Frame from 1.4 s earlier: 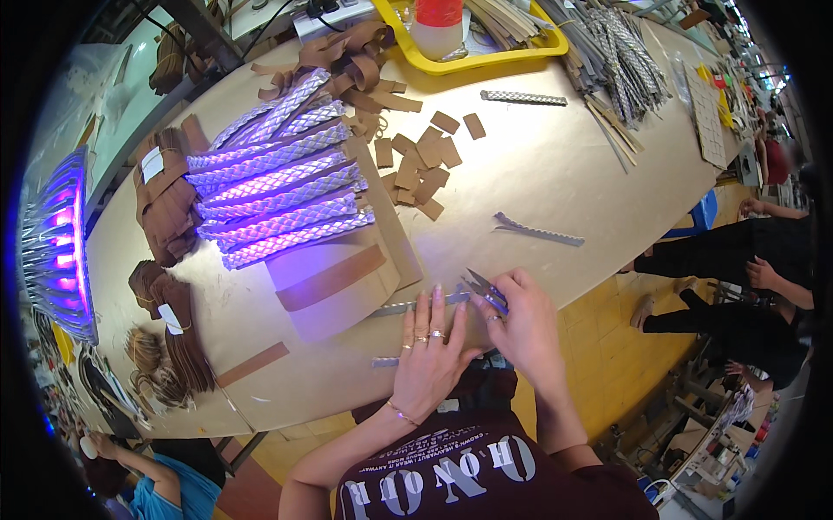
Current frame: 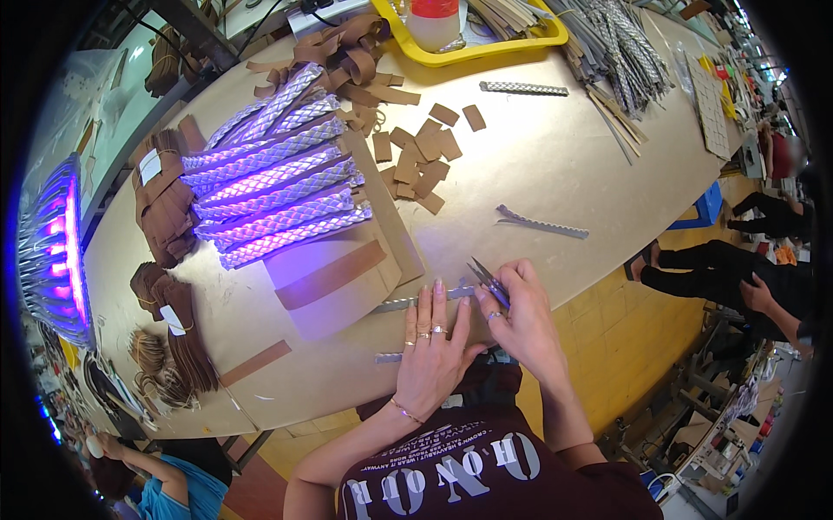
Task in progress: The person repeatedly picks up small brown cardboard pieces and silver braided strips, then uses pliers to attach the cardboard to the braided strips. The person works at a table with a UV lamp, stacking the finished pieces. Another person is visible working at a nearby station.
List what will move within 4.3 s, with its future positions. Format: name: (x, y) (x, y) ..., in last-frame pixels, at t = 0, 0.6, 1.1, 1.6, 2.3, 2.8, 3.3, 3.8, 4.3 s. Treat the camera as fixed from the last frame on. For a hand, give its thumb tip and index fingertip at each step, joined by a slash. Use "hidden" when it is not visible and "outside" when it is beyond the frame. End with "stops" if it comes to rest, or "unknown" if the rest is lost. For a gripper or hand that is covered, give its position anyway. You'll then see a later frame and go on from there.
blue thread snips: (492, 285) (505, 278) (466, 281) (537, 260) (515, 262) (524, 267) stops
silver braided strip: hidden (423, 297) (422, 299) (429, 296) (426, 295) (440, 306) (455, 317) (424, 304) (424, 307)
silver braided strip: (397, 357) (397, 357) (397, 357) (397, 357) (397, 357) (425, 353) (449, 335) (418, 343) (394, 352)
right hand: (485, 292)/(495, 289) (490, 288)/(502, 282) (474, 292)/(476, 276) (530, 270)/(541, 257) (502, 272)/(522, 249) (476, 325)/(483, 311) (477, 317)/(479, 302) (478, 296)/(490, 283) (482, 290)/(490, 283)

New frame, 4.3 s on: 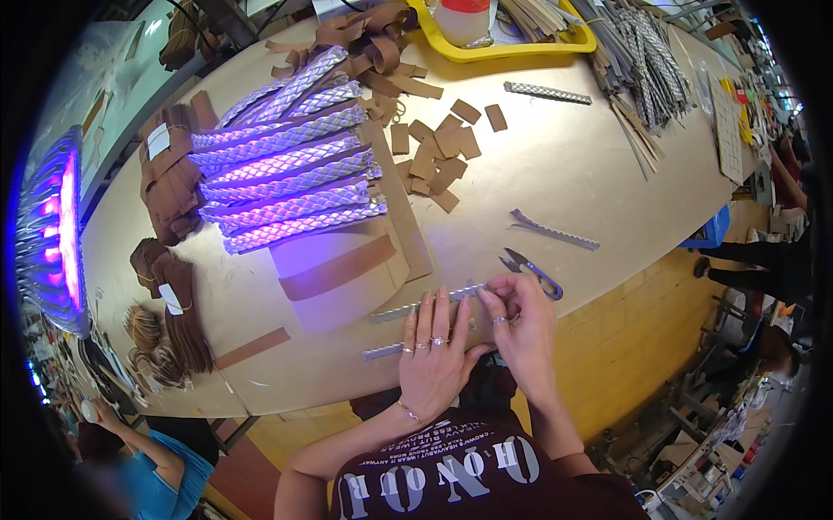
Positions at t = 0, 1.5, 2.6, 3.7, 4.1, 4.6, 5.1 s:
blue thread snips: (534, 273) (534, 273) (534, 273) (533, 265) (532, 228) (391, 221) (356, 288)
silver braided strip: (428, 304) (430, 304) (426, 305) (430, 319) (340, 260) (310, 218) (345, 272)
left hand: (482, 347)/(466, 300) (486, 342)/(469, 299) (473, 346)/(461, 298) (467, 302)/(468, 286) (292, 248)/(288, 235) (272, 237)/(267, 208) (318, 291)/(299, 268)
right hand: (488, 292)/(497, 286) (491, 292)/(498, 290) (484, 295)/(493, 295) (536, 274)/(547, 258) (529, 238)/(534, 195) (359, 194)/(346, 157) (402, 272)/(348, 258)

